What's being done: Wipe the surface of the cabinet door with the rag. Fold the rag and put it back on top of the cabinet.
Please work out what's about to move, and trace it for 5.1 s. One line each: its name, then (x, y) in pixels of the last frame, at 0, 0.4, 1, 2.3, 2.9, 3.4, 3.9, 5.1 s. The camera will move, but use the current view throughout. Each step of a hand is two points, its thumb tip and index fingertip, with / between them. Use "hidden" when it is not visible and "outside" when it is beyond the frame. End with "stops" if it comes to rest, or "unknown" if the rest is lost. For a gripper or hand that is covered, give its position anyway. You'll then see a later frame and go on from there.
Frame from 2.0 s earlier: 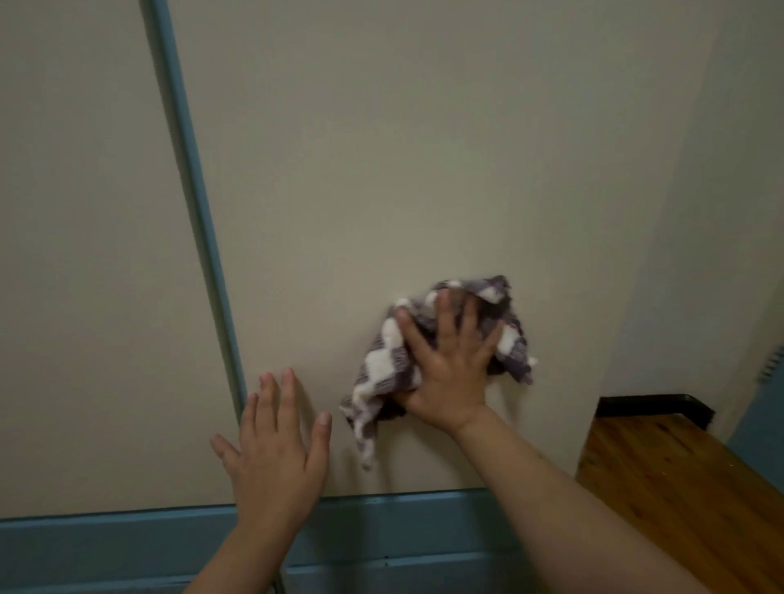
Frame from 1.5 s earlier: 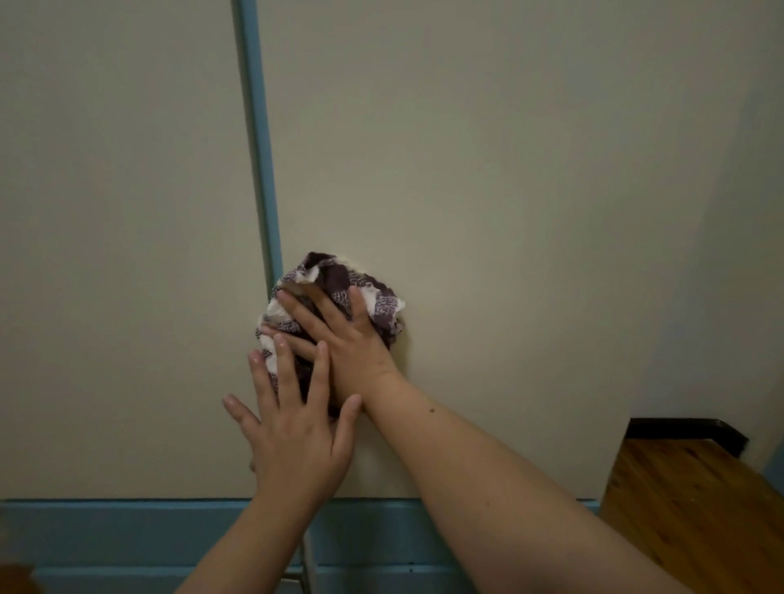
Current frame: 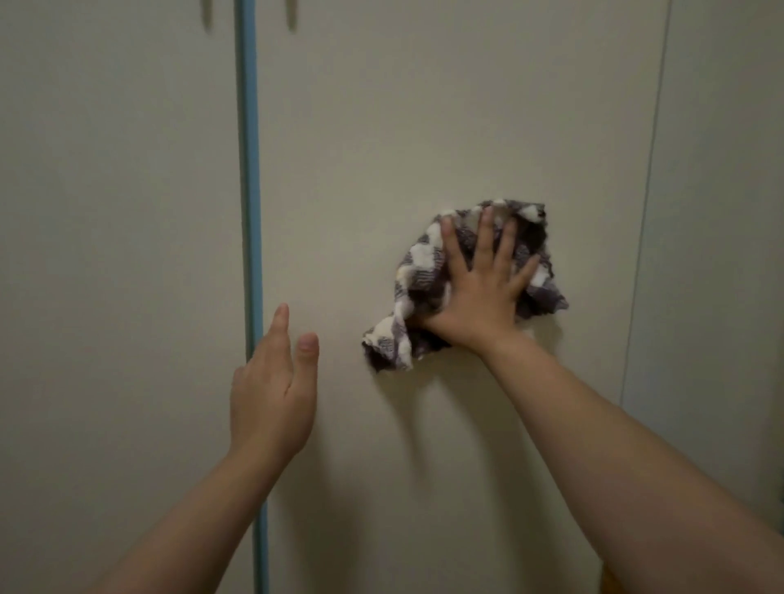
purple and white checkered rag: (468, 276) (320, 261) (444, 192) outside outside outside outside outside
left hand: (306, 335)/(281, 297) (327, 334)/(287, 276) (348, 291)/(309, 246) outside outside outside outside outside
right hand: (402, 307)/(450, 216) (275, 313)/(250, 250) (393, 221)/(404, 140) outside outside outside outside outside

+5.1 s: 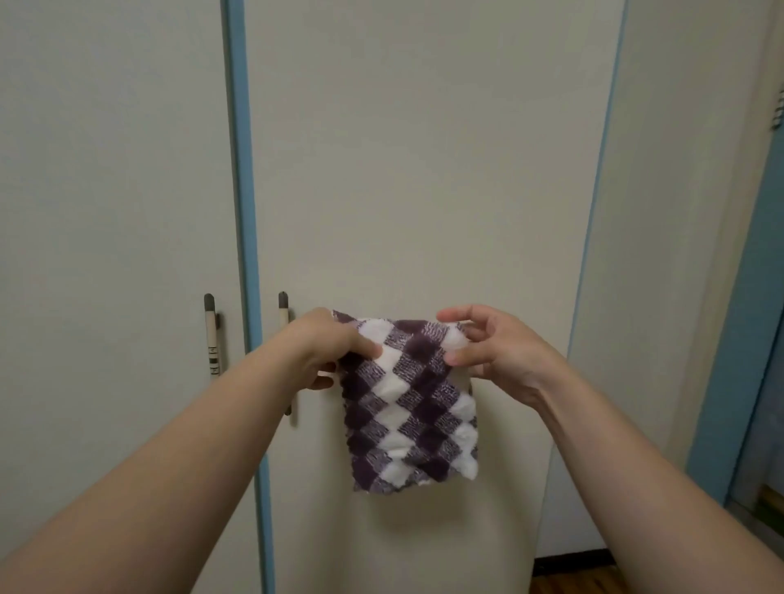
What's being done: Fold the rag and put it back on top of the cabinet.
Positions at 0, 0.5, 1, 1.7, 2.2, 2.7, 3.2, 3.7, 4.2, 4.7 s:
purple and white checkered rag: (408, 399) (421, 398) (404, 375) (185, 396) outside outside outside outside outside outside
left hand: (381, 355)/(365, 348) (392, 357)/(385, 335) (363, 313)/(350, 318) (112, 297)/(120, 324) outside outside outside outside outside outside
right hand: (444, 367)/(437, 325) (467, 335)/(465, 303) (460, 294)/(462, 312) (259, 293)/(256, 309) (76, 268)/(58, 287) outside outside outside outside outside

